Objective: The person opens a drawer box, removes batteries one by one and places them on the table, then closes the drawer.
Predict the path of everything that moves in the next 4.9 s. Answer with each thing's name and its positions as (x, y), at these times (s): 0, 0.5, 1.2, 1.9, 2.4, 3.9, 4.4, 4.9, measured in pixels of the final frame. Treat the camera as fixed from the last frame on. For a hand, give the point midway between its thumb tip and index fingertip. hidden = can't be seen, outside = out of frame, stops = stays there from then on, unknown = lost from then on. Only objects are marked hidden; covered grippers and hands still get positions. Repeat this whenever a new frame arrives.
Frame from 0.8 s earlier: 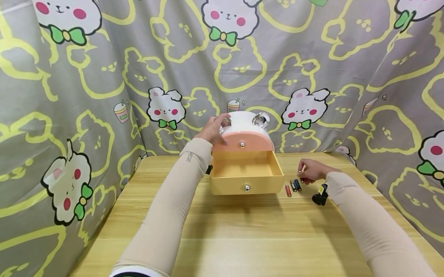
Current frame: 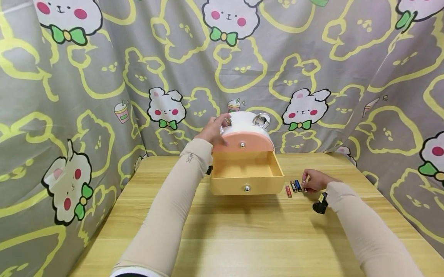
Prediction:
yellow drawer: (247, 176) (247, 176) (247, 176) (247, 176) (247, 176) (245, 175) (243, 171) (242, 166)
right hand: (305, 185) (305, 188) (306, 188) (299, 180) (280, 195) (244, 186) (243, 179) (241, 172)

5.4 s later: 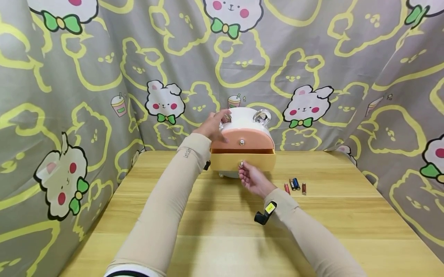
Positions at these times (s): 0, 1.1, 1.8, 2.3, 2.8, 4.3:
gray-green drawer: (229, 174) (229, 174) (229, 174) (244, 170) stops
right hand: (241, 165) (240, 160) (244, 172) stops

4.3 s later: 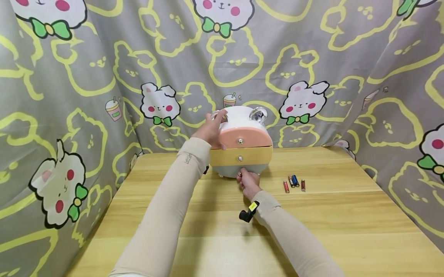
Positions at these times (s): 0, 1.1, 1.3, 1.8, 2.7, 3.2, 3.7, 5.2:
gray-green drawer: (240, 170) (240, 173) (240, 175) (240, 177) (241, 183) (242, 185) (242, 188) (241, 191)
right hand: (240, 174) (240, 178) (241, 181) (241, 186) (241, 198) (243, 203) (243, 208) (243, 216)

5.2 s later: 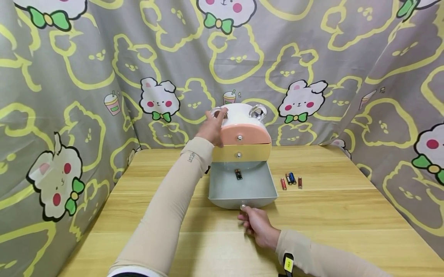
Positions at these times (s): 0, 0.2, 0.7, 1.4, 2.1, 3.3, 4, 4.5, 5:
right hand: (241, 212) (239, 212) (234, 188) (233, 175) (235, 180) (242, 186) (248, 187) (255, 185) (254, 180)

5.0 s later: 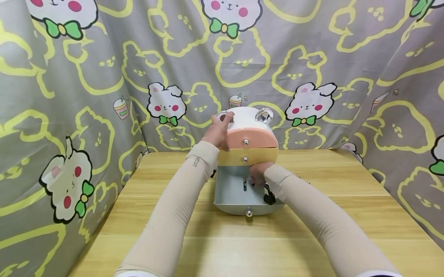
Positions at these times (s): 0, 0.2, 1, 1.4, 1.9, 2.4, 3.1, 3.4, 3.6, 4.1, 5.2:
black and gold battery: (250, 180) (250, 179) (253, 174) (258, 170) (265, 170) (278, 169) (297, 171) (304, 172) (309, 176) hidden (315, 193)
right hand: (260, 185) (257, 185) (256, 181) (258, 178) (264, 175) (276, 173) (296, 176) (304, 178) (309, 181) unknown

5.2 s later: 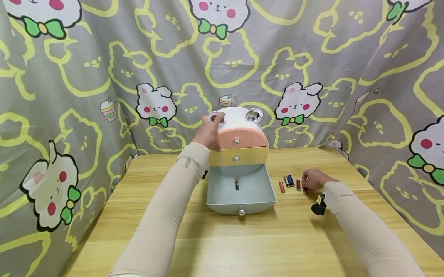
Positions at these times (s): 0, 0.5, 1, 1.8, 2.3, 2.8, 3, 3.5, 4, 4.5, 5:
black and gold battery: (237, 185) (237, 185) (237, 185) (237, 185) (237, 185) (237, 186) (238, 187) (243, 187) (245, 185) (245, 184) (246, 181)
right hand: (307, 186) (299, 180) (280, 173) (248, 178) (238, 184) (235, 186) (237, 187) (242, 188) (242, 187) (241, 184) (243, 182)

